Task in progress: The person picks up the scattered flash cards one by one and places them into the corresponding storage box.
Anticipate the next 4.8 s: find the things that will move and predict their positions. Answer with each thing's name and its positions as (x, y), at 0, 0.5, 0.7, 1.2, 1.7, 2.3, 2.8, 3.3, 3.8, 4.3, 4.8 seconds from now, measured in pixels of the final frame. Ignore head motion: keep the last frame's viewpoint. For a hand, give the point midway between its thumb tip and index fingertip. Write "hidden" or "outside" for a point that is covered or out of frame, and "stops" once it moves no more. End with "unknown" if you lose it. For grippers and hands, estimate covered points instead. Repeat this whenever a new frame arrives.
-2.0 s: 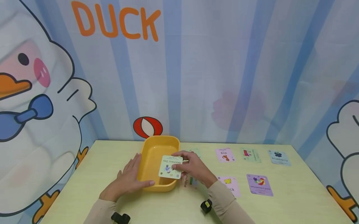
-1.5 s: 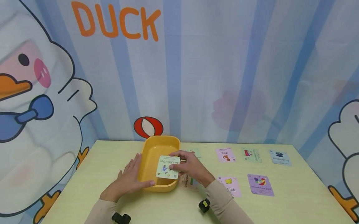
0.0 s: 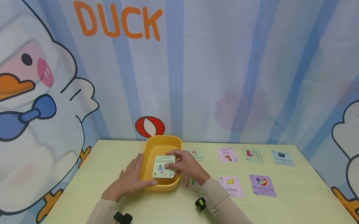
right hand: (166, 157) (164, 157) (163, 157) (163, 158) (163, 159) (163, 158) (164, 158) (163, 158) (164, 158) (168, 158) (173, 158)

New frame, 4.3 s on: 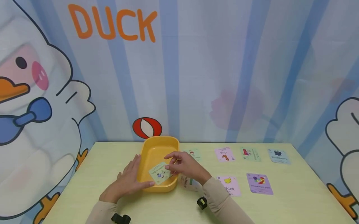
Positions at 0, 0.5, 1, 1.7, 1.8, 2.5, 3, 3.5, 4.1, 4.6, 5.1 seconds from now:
right hand: (165, 159) (171, 159) (176, 158) (186, 158) (187, 158) (199, 158) (205, 158) (212, 158) (221, 158) (229, 159) (237, 160)

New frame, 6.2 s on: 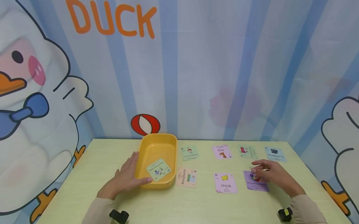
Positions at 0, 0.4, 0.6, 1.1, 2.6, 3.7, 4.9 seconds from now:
right hand: (246, 162) (247, 163) (247, 163) (246, 164) (251, 164) (250, 169) (251, 171)

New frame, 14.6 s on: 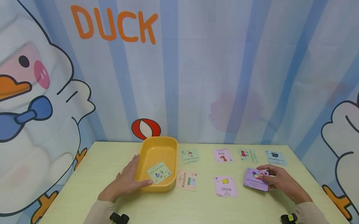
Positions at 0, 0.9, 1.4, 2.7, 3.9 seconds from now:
purple amusement park flash card: (256, 179) (255, 177) (253, 176) (246, 172) (237, 169)
right hand: (251, 168) (249, 166) (247, 164) (242, 162) (233, 158)

